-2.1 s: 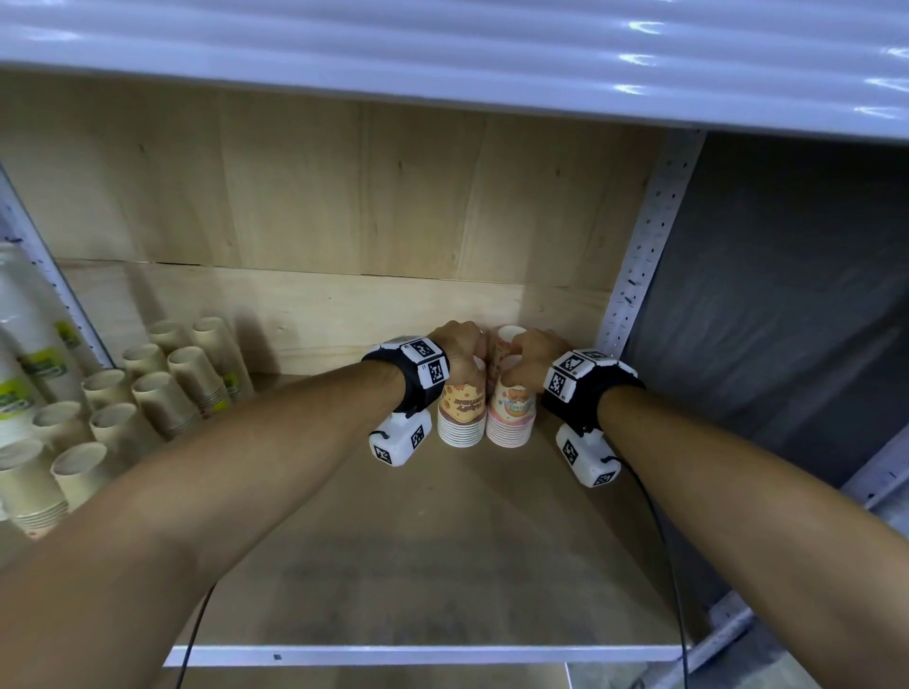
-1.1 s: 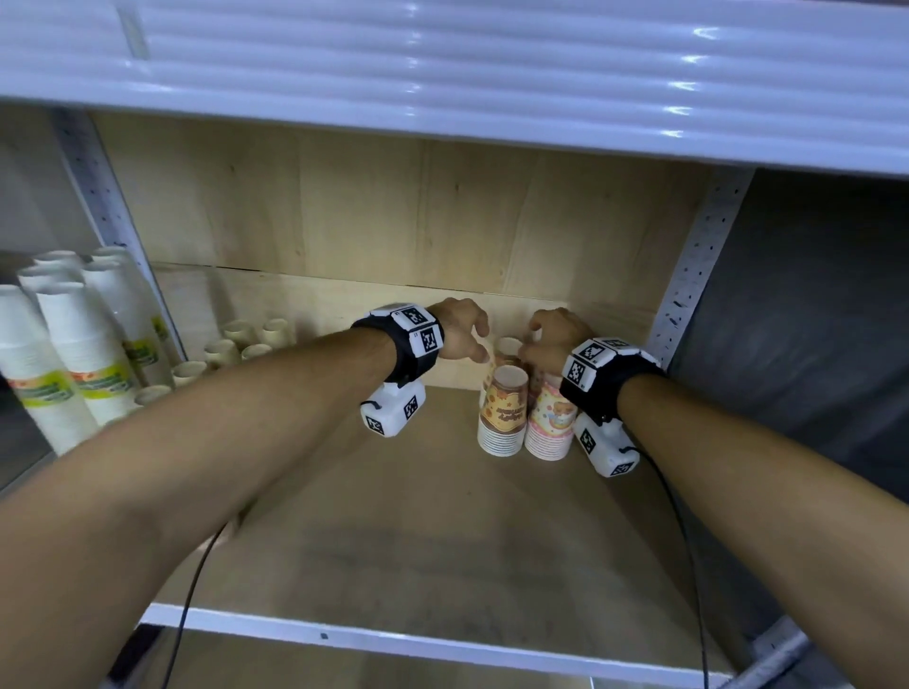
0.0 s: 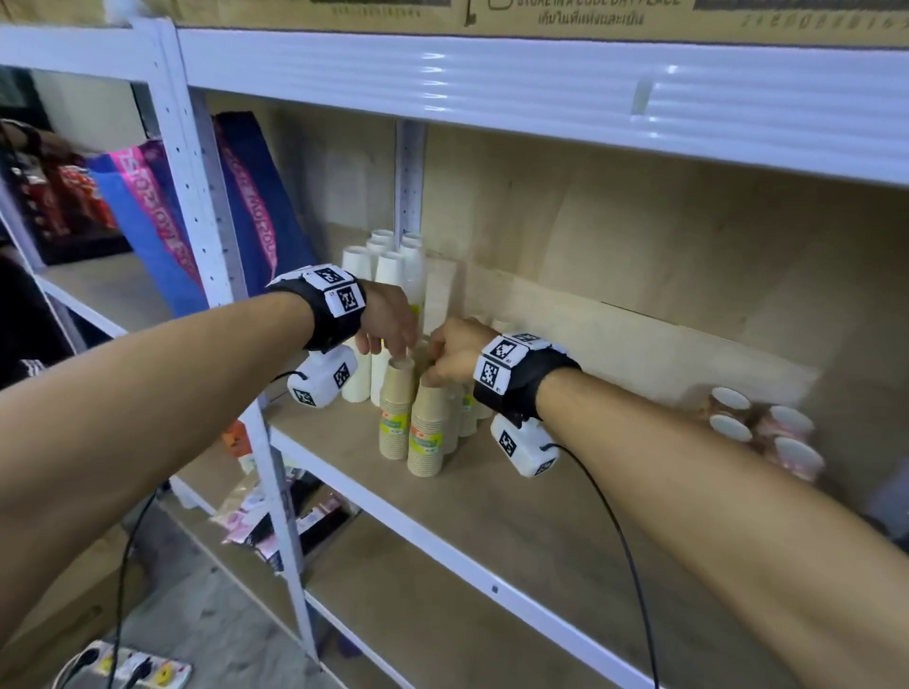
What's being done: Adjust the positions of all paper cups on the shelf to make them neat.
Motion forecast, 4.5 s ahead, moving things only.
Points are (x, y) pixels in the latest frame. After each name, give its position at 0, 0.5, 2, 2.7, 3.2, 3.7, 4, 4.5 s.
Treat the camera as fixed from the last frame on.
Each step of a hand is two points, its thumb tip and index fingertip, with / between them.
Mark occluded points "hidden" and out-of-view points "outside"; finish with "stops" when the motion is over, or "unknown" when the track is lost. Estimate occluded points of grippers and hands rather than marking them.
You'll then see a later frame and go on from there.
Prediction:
brown paper cup stack: (396, 412) (391, 418) (575, 343) (581, 335) (568, 332) stops
brown paper cup stack: (428, 426) (423, 433) (603, 374) (604, 363) (599, 354) stops
brown paper cup stack: (438, 371) (438, 371) (438, 371) (438, 371) (438, 371) (438, 371) (438, 371) (406, 386)
brown paper cup stack: (457, 390) (457, 390) (457, 390) (457, 390) (457, 390) (457, 390) (457, 390) (438, 403)
left hand: (403, 361)/(411, 348) (399, 381)/(412, 367) (583, 334)/(582, 321) (594, 331)/(593, 327) (586, 313)/(584, 297) (503, 299)/(502, 289) (446, 314)/(445, 310) (421, 351)/(423, 344)
right hand: (426, 383)/(435, 366) (420, 399)/(428, 382) (614, 355)/(613, 349) (613, 343)/(610, 342) (614, 330)/(624, 317) (523, 316)/(532, 305) (468, 334)/(472, 325) (427, 353)/(439, 354)

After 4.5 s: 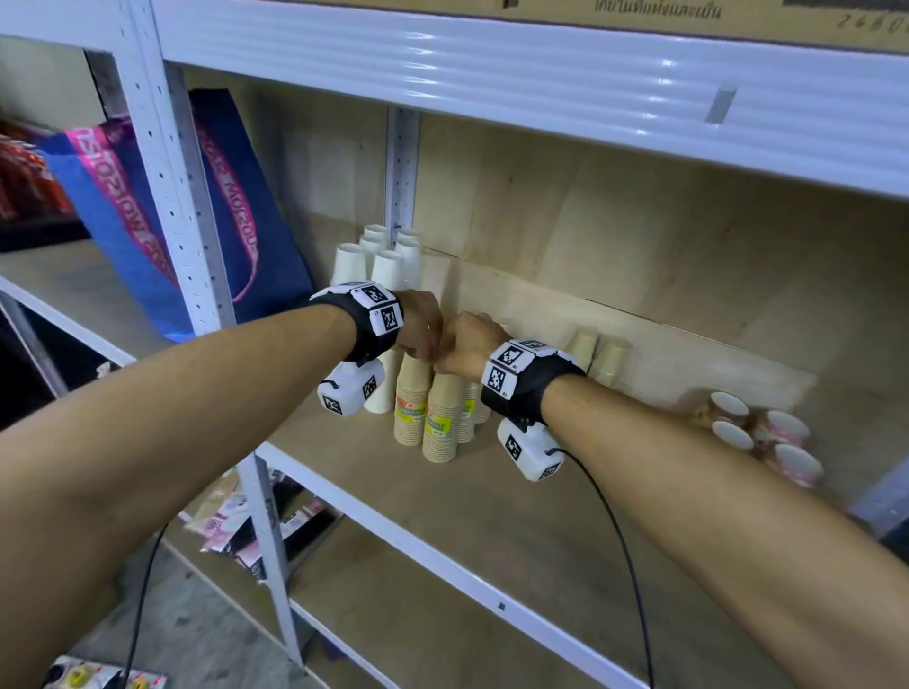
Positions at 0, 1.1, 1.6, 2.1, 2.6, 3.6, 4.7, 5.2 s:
brown paper cup stack: (412, 399) (427, 415) (524, 392) (570, 367) (574, 366) (576, 353) stops
brown paper cup stack: (443, 415) (463, 432) (571, 419) (629, 394) (635, 374) (624, 367) stops
left hand: (422, 358)/(423, 349) (439, 373)/(451, 364) (533, 361)/(542, 353) (576, 356)/(584, 345) (584, 356)/(590, 346) (539, 318)/(554, 298) (449, 352)/(453, 338) (441, 354)/(455, 338)
right hand: (430, 361)/(441, 362) (465, 390)/(475, 384) (577, 391)/(586, 378) (644, 377)/(646, 364) (650, 366)/(646, 353) (595, 324)/(600, 306) (455, 352)/(472, 345) (457, 366)/(457, 352)

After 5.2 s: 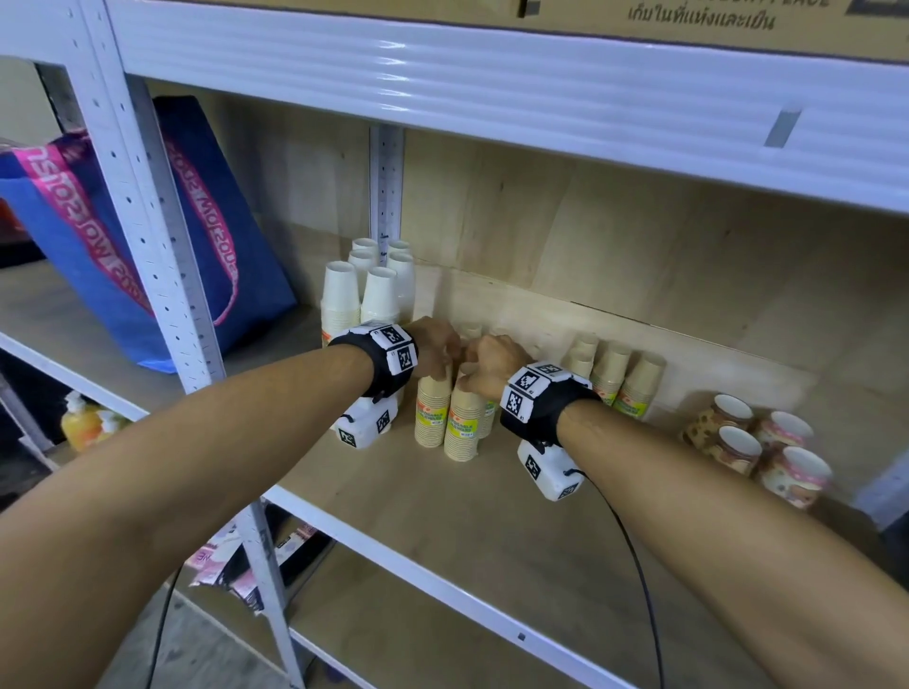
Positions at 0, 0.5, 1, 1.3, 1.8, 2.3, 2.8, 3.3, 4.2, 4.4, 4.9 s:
brown paper cup stack: (432, 406) (433, 410) (504, 421) (573, 413) (640, 393) (641, 384) (622, 372) stops
brown paper cup stack: (463, 418) (466, 419) (539, 434) (612, 430) (679, 410) (684, 389) (667, 391) stops
brown paper cup stack: (501, 401) (501, 401) (501, 401) (501, 401) (501, 401) (501, 401) (501, 401) (501, 401) (485, 394) (483, 392) (489, 398)
left hand: (441, 373)/(454, 354) (447, 377)/(459, 361) (509, 380)/(517, 368) (568, 378)/(579, 368) (622, 376)/(627, 368) (622, 379)/(629, 366) (628, 352)/(623, 332) (536, 309)/(533, 289) (469, 346)/(462, 337) stops
right hand: (459, 385)/(458, 370) (466, 392)/(478, 381) (532, 400)/(543, 381) (597, 401)/(611, 390) (652, 400)/(660, 393) (654, 389)/(651, 382) (646, 374)/(653, 365) (565, 333)/(570, 315) (478, 365)/(486, 350) (480, 366)/(487, 354) (489, 369)/(499, 353)

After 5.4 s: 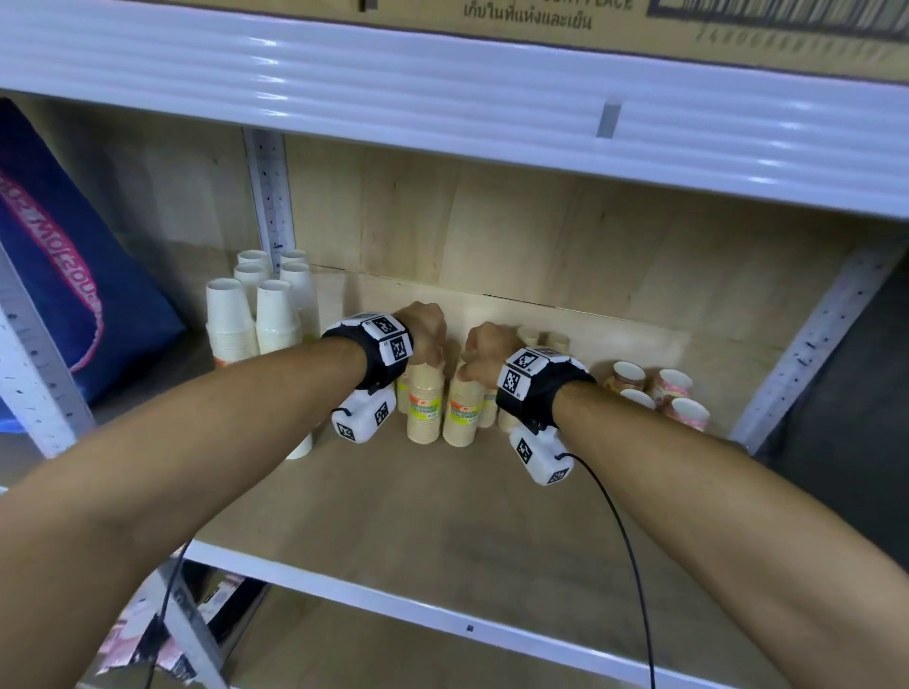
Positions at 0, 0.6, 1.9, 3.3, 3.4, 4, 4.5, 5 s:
brown paper cup stack: (425, 402) (480, 411) stops
brown paper cup stack: (463, 406) (520, 420) (519, 407) hidden hidden hidden hidden hidden
brown paper cup stack: hidden (384, 335) hidden (379, 378) (379, 380) (413, 415) (492, 431) (522, 435)
brown paper cup stack: (429, 356) (429, 356) (429, 356) (403, 369) (405, 374) (450, 420) (541, 442) (565, 432)
left hand: (440, 361)/(435, 347) (499, 372)/(493, 358) (488, 316)/(474, 319) (387, 339)/(391, 326) (385, 338)/(390, 323) (430, 366)/(436, 354) (503, 394)/(509, 382) (537, 399)/(542, 384)
right hand: (461, 373)/(473, 356) (523, 384)/(528, 377) (489, 334)/(503, 322) (407, 351)/(408, 340) (411, 351)/(413, 340) (452, 382)/(454, 358) (536, 406)/(540, 391) (573, 390)/(573, 378)

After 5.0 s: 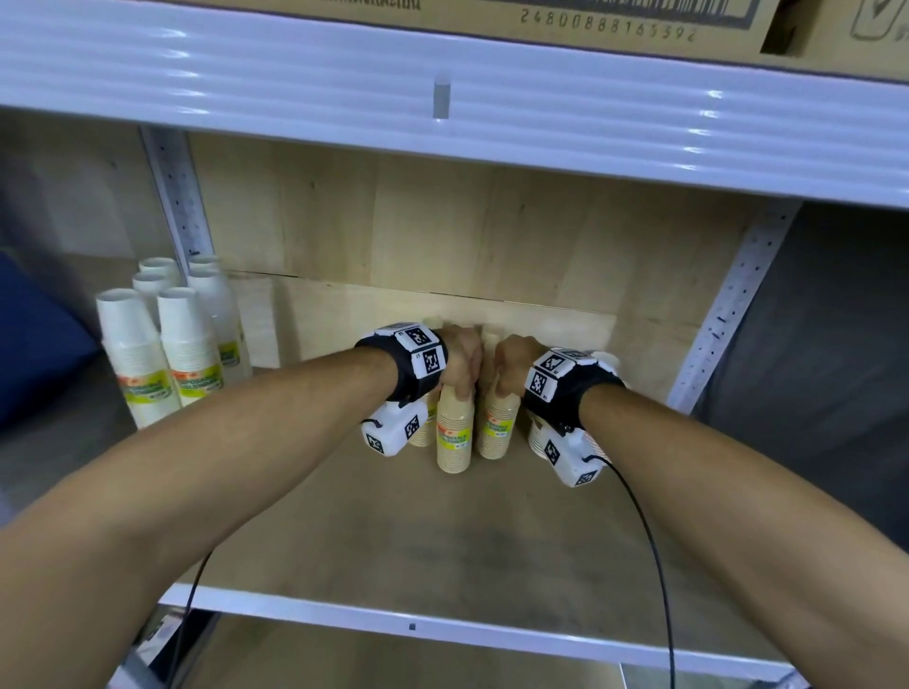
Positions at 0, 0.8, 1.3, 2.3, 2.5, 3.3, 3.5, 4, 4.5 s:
tall white paper cup stack: (136, 361) (136, 361) (136, 361) (139, 397) (139, 398) (200, 371) (244, 350) (309, 319) (313, 316)
tall white paper cup stack: (189, 348) (189, 348) (189, 348) (192, 390) (192, 390) (252, 369) (293, 349) (349, 326) (350, 321)
left hand: (466, 390)/(473, 376) (477, 393)/(475, 374) (354, 275)/(352, 255) (135, 311)/(137, 292) (133, 316)/(136, 293) (203, 284)/(211, 270) (245, 262)/(249, 248) (309, 240)/(320, 231) (316, 246)/(334, 243)
right hand: (504, 379)/(506, 367) (492, 357)/(494, 345) (392, 294)/(401, 277) (146, 307)/(161, 291) (154, 310)/(164, 281) (222, 303)/(244, 282) (270, 288)/(287, 267) (337, 284)/(350, 261) (344, 274)/(357, 257)

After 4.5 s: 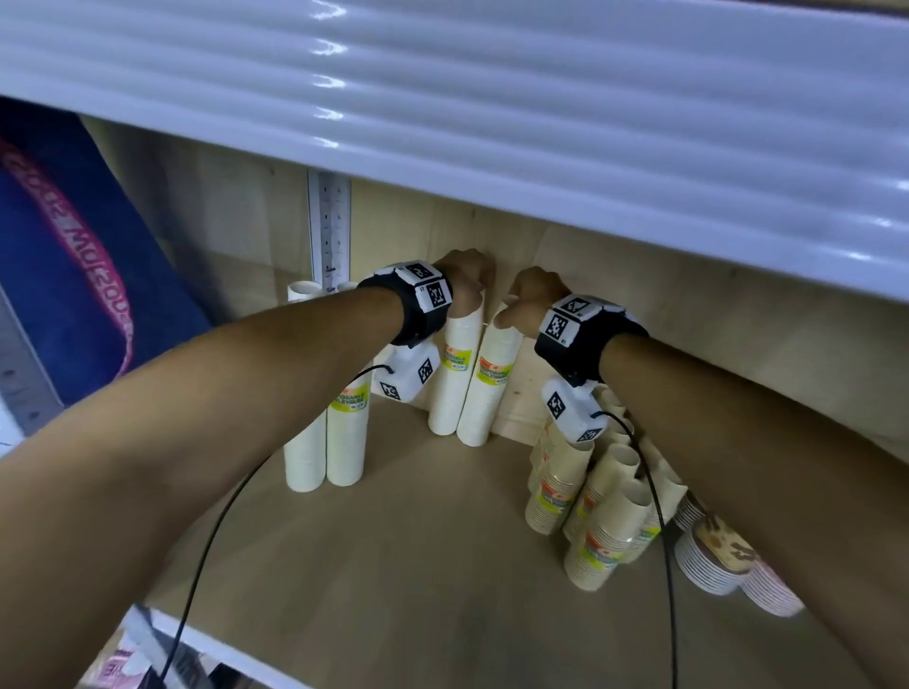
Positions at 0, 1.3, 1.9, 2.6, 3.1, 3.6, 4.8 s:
tall white paper cup stack: (454, 367) (461, 308) (461, 308) (461, 308) (461, 308) hidden hidden
tall white paper cup stack: (491, 376) (498, 319) (498, 319) (498, 319) (498, 319) hidden hidden
tall white paper cup stack: (305, 426) (305, 426) (290, 415) (307, 419) (393, 400) (440, 385) (437, 386)
tall white paper cup stack: (348, 419) (348, 419) (327, 425) (349, 425) (435, 416) (475, 403) (470, 401)
left hand: (471, 287)/(487, 283) (374, 258)/(377, 237) (318, 316)/(316, 293) (328, 331)/(335, 308) (417, 323)/(422, 304) (463, 316)/(475, 297) (396, 260)/(399, 234)
right hand: (494, 322)/(508, 301) (406, 292)/(419, 270) (305, 325)/(333, 312) (345, 326)/(361, 307) (428, 328)/(450, 310) (474, 331)/(489, 312) (408, 275)/(428, 253)

